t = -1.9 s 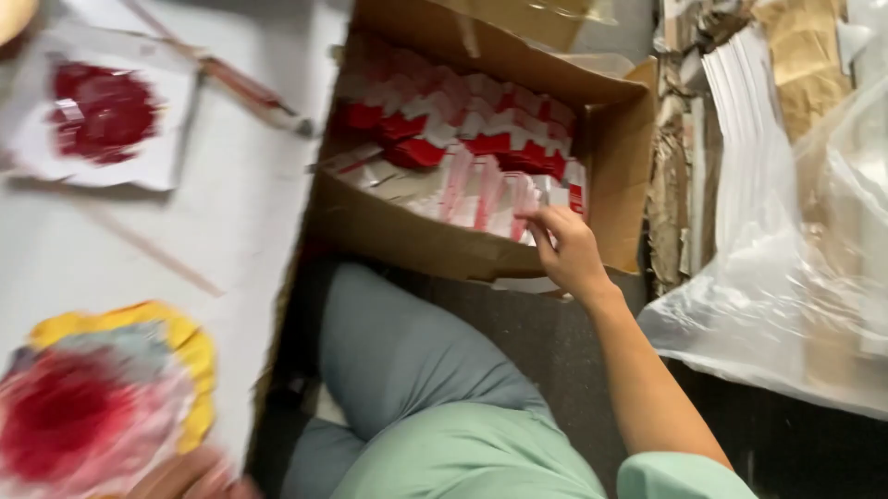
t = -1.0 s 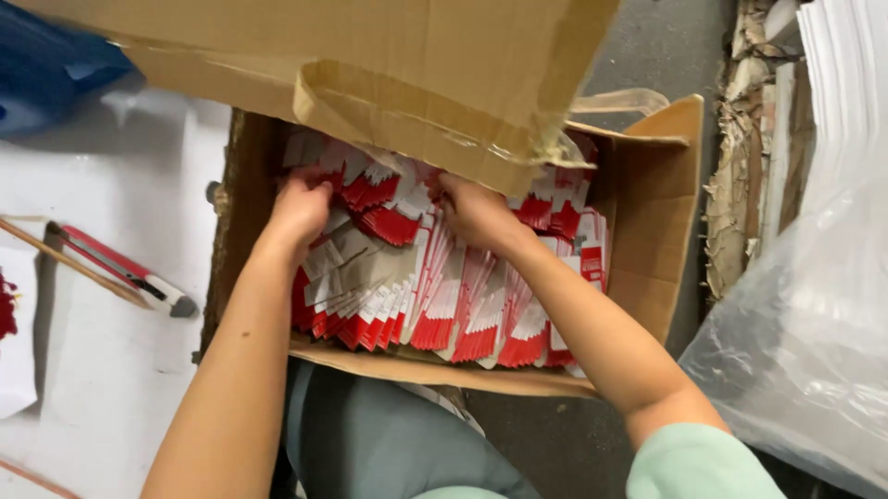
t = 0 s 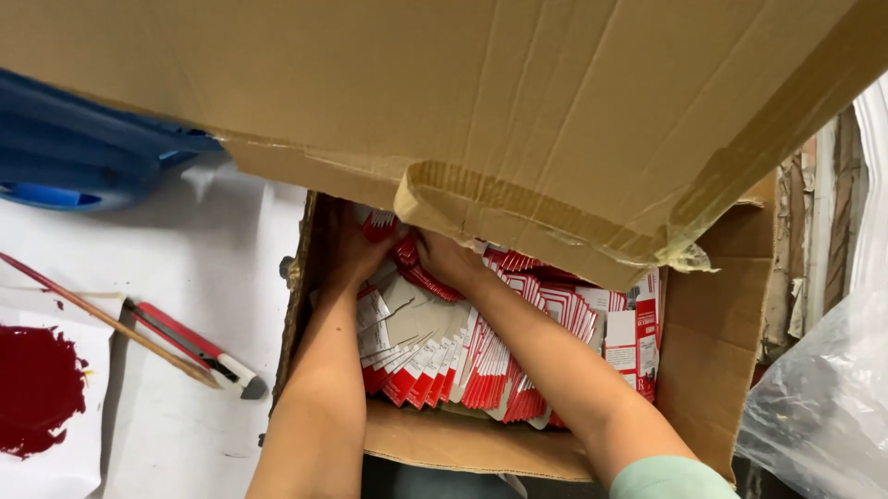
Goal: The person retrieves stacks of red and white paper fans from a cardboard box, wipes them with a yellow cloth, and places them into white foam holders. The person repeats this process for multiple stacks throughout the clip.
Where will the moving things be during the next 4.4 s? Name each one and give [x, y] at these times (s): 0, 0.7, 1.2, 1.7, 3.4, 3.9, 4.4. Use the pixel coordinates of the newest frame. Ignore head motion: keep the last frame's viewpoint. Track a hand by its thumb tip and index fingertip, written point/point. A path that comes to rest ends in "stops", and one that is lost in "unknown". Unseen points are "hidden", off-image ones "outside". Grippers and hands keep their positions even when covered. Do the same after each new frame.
stack of red and white flat paper cartons: [377, 225] [382, 222] [380, 229] [393, 230] hidden hidden outside
left hand: [407, 231]/[342, 185] [378, 204]/[349, 180] [371, 198]/[347, 178] [376, 222]/[375, 229] unknown
right hand: [414, 236]/[408, 221] [408, 229]/[402, 200] [403, 236]/[387, 198] [398, 232]/[404, 206] [382, 273]/[346, 220] [363, 219]/[351, 202] [422, 319]/[411, 276]

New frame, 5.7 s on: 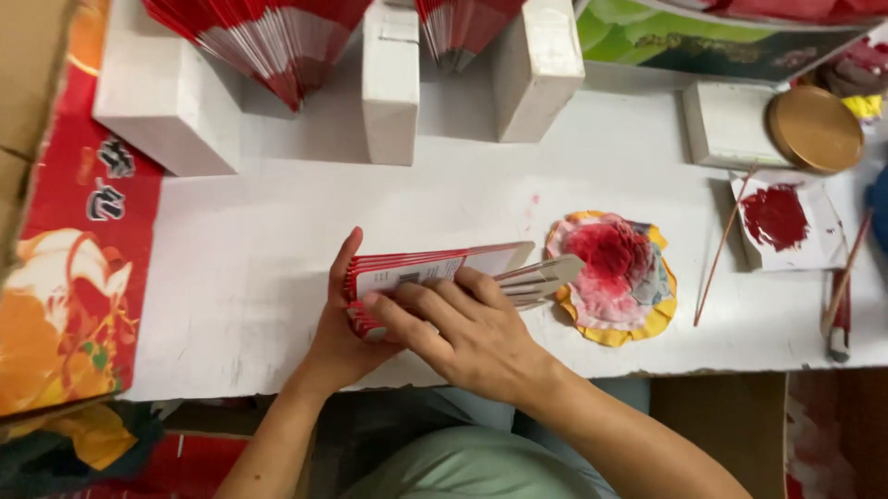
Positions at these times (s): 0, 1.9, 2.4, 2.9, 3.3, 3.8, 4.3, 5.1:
stack of red and white flat paper cartons: [437, 277] hidden hidden [735, 486] [731, 475] [723, 492] [759, 497] outside
right hand: [413, 328]/[375, 293] [767, 444]/[783, 436] [809, 396]/[827, 394] [778, 408]/[784, 389] outside outside [782, 497]/[797, 480] outside

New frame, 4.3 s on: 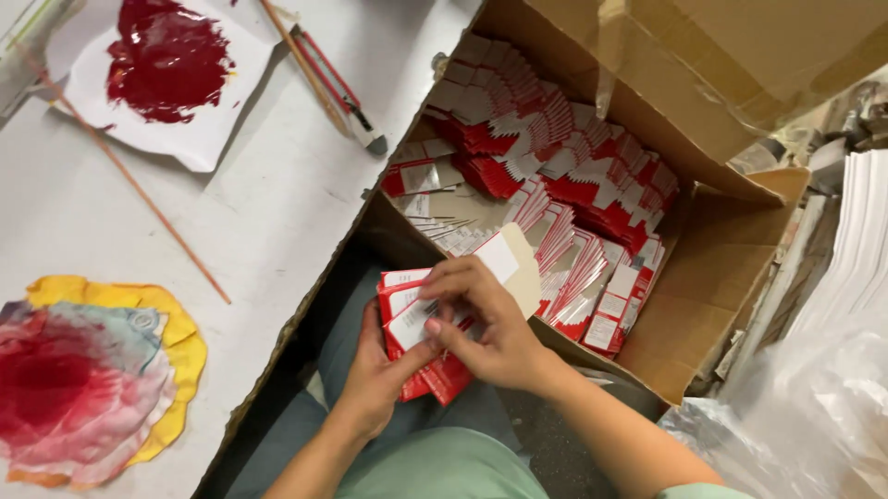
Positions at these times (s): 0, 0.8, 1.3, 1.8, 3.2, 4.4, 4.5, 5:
stack of red and white flat paper cartons: [451, 316] [479, 324] [480, 324] [480, 317] [445, 310] [452, 304] [453, 301] [448, 278]
left hand: [432, 343]/[407, 297] [451, 351]/[418, 294] [453, 351]/[423, 294] [451, 346]/[418, 286] [422, 333]/[398, 285] [427, 321]/[399, 276] [427, 320]/[400, 275] [423, 297]/[401, 253]
right hand: [435, 328]/[431, 297] outside/[578, 482] [518, 487]/[516, 480] [637, 498]/[568, 482] [518, 43]/[510, 39] [538, 23]/[526, 22] [519, 22]/[511, 21] [517, 66]/[515, 69]

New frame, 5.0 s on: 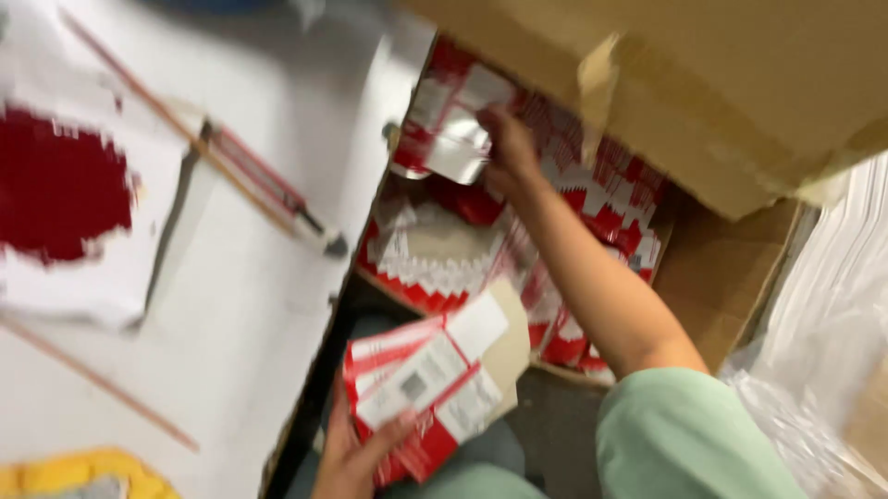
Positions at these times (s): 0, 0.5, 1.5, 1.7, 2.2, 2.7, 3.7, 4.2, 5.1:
stack of red and white flat paper cartons: [433, 381] [397, 493] outside outside outside outside outside outside outside
red-stained yellow cloth: [76, 478] [76, 478] [76, 478] [76, 478] [76, 478] [76, 478] [76, 478] [76, 478] [170, 438]
left hand: [408, 414]/[376, 353] outside/[332, 442] outside outside outside outside outside outside outside
right hand: [481, 108]/[478, 109] outside outside outside outside outside outside outside outside

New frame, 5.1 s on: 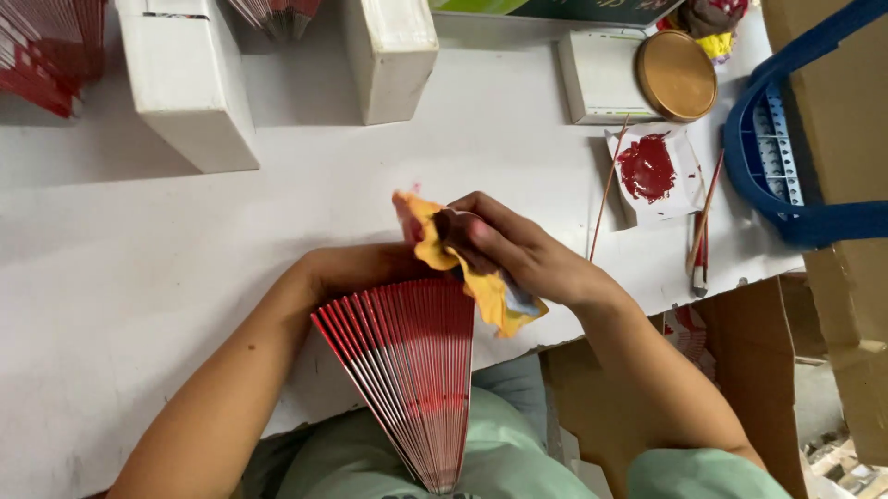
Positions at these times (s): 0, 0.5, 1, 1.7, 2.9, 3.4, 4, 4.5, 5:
stack of red and white flat paper cartons: [413, 360] [425, 376] [432, 381] [436, 365] [450, 388] [435, 376] [425, 364] [406, 362] [393, 345]
red-stained yellow cloth: [469, 263] [412, 304] [436, 301] [408, 287] [385, 314] [390, 315] [442, 292] [467, 232] [503, 255]
left hand: [433, 264]/[452, 262] [413, 260]/[434, 244] [425, 281]/[446, 247] [431, 291]/[450, 255] [399, 251]/[415, 228] [409, 271]/[420, 260] [431, 268]/[448, 267] [422, 274]/[443, 245] [416, 260]/[448, 217]
right hand: [460, 233]/[437, 241] [401, 279]/[411, 259] [394, 282]/[402, 270] [367, 274]/[378, 255] [333, 319]/[347, 275] [352, 289]/[370, 265] [416, 263]/[412, 264] [473, 206]/[449, 208] [558, 224]/[573, 182]

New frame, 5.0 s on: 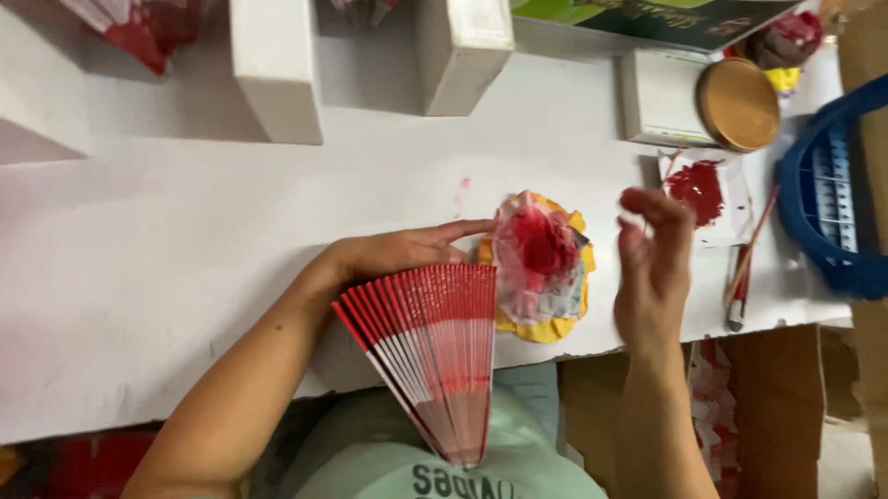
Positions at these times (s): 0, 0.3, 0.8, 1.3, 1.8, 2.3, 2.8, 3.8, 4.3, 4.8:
stack of red and white flat paper cartons: [427, 344] [421, 330] [452, 292] [427, 245] [439, 248] [414, 216] [412, 215] [435, 245] [439, 248] [423, 247]
red-stained yellow cloth: [538, 266] [538, 266] [538, 266] [538, 266] [550, 244] [458, 274] [467, 269] [474, 338] [550, 299] [507, 292]
left hand: [460, 264]/[492, 229] [469, 260]/[504, 225] [436, 339]/[467, 182] [387, 275]/[434, 177] [408, 282]/[440, 198] [461, 292]/[458, 225] [458, 307]/[468, 252] [417, 303]/[438, 210] [414, 303]/[427, 199] [406, 308]/[428, 224]
right hand: [605, 243]/[622, 206] [391, 417]/[464, 241] [480, 337]/[570, 216] [582, 246]/[598, 215] [616, 225]/[591, 199] [485, 249]/[494, 234] [494, 249]/[513, 250] [494, 323]/[505, 309] [559, 299]/[565, 270] [522, 283]/[523, 241]

